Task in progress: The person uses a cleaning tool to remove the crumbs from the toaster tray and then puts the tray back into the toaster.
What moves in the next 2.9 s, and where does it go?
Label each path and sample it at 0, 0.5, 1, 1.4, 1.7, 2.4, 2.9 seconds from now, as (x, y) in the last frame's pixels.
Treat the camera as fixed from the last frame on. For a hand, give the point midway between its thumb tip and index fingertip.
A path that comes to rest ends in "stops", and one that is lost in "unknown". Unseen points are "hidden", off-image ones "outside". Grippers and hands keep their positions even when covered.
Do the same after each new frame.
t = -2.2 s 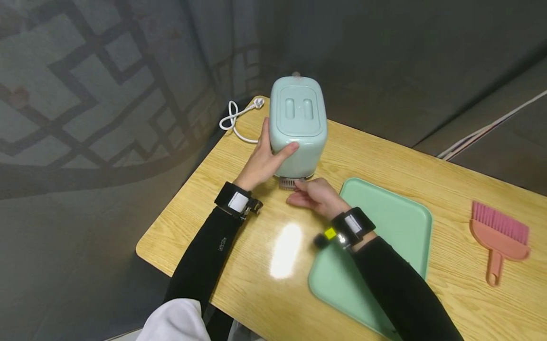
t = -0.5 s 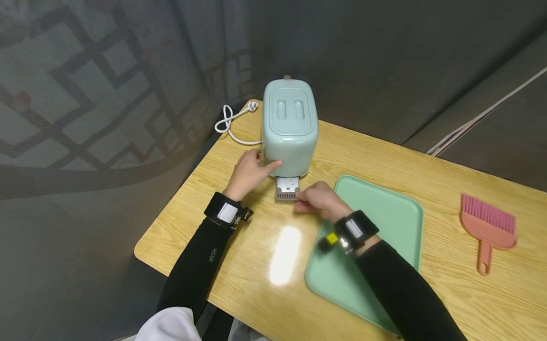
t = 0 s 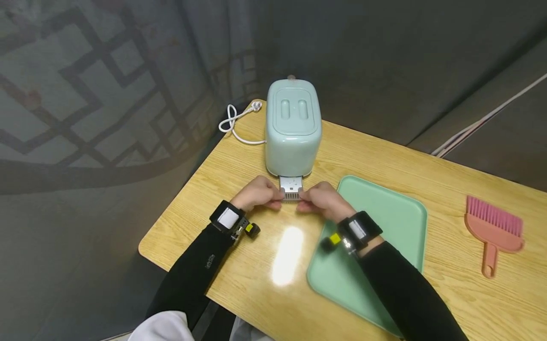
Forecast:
silver metal toaster crumb tray: (291, 188) (290, 190) (291, 195) (289, 201) (289, 204) (296, 208) (308, 204)
left hand: (285, 199) (285, 205) (285, 217) (282, 226) (282, 232) (280, 238) (289, 228)
right hand: (302, 198) (302, 204) (304, 216) (304, 227) (305, 233) (306, 245) (312, 240)

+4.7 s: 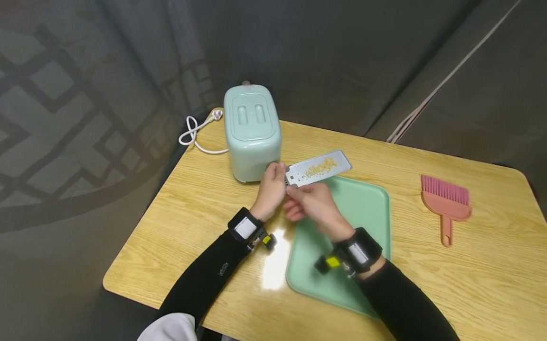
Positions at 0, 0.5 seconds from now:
right hand: (288, 195) (324, 194)

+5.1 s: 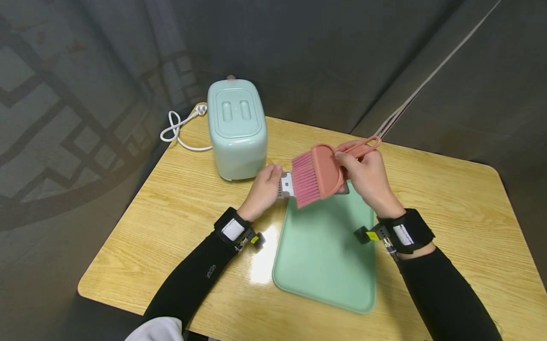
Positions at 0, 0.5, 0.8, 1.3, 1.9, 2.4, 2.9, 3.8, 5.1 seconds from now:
silver metal toaster crumb tray: (287, 185) (294, 185) (299, 186) (304, 186) (306, 186) (304, 185) (286, 185) (290, 184) (308, 185)
pink hand brush with dustpan: (326, 171) (339, 172) (349, 175) (363, 176) (372, 177) (368, 170) (327, 169) (334, 173) (380, 175)
right hand: (342, 151) (357, 153) (369, 155) (383, 156) (394, 157) (393, 148) (347, 147) (353, 153) (404, 156)

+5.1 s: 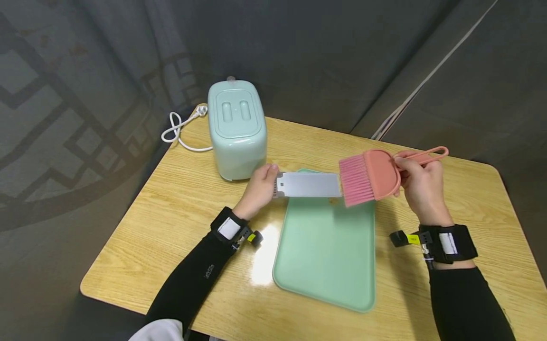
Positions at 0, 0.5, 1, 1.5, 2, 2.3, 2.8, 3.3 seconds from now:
silver metal toaster crumb tray: (308, 185) (295, 184) (282, 185) (286, 185) (300, 185) (304, 184) (306, 184) (296, 185)
pink hand brush with dustpan: (379, 174) (347, 165) (317, 171) (326, 172) (355, 173) (366, 174) (376, 173) (348, 167)
right hand: (402, 155) (368, 143) (334, 149) (345, 152) (375, 154) (388, 154) (399, 153) (371, 145)

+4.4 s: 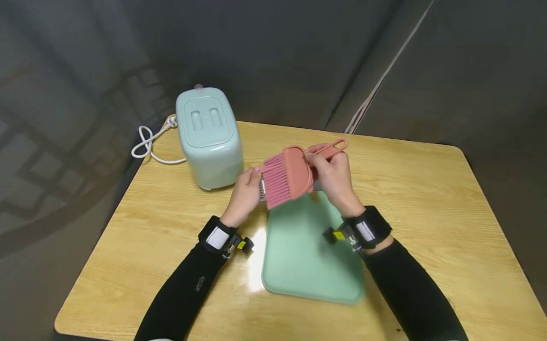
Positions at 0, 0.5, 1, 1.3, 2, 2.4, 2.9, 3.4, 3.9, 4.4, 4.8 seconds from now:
silver metal toaster crumb tray: (262, 189) (264, 192) (266, 191) (272, 189) (291, 190) (292, 189) (293, 189) (279, 190) (269, 192) (269, 192) (275, 190)
pink hand brush with dustpan: (296, 173) (298, 174) (301, 176) (312, 176) (348, 175) (355, 176) (361, 174) (325, 176) (306, 178) (306, 180) (319, 179)
right hand: (311, 152) (314, 153) (317, 156) (329, 156) (366, 156) (375, 156) (382, 155) (345, 155) (323, 158) (323, 160) (337, 159)

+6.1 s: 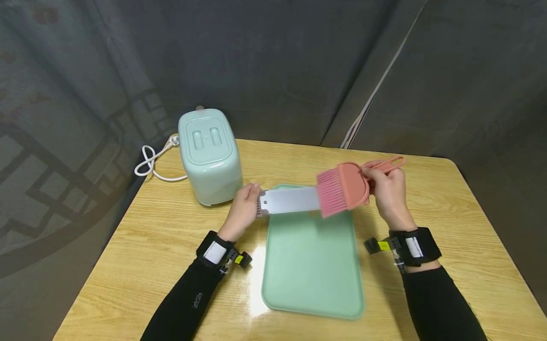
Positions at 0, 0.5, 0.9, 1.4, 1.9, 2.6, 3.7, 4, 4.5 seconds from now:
silver metal toaster crumb tray: (290, 200) (290, 200) (278, 202) (262, 206) (266, 203) (279, 202) (289, 200) (289, 200) (274, 202)
pink hand brush with dustpan: (350, 186) (353, 180) (325, 184) (296, 189) (301, 190) (328, 189) (355, 186) (353, 181) (318, 183)
right hand: (369, 167) (372, 160) (343, 164) (311, 170) (317, 172) (344, 170) (376, 168) (373, 163) (336, 161)

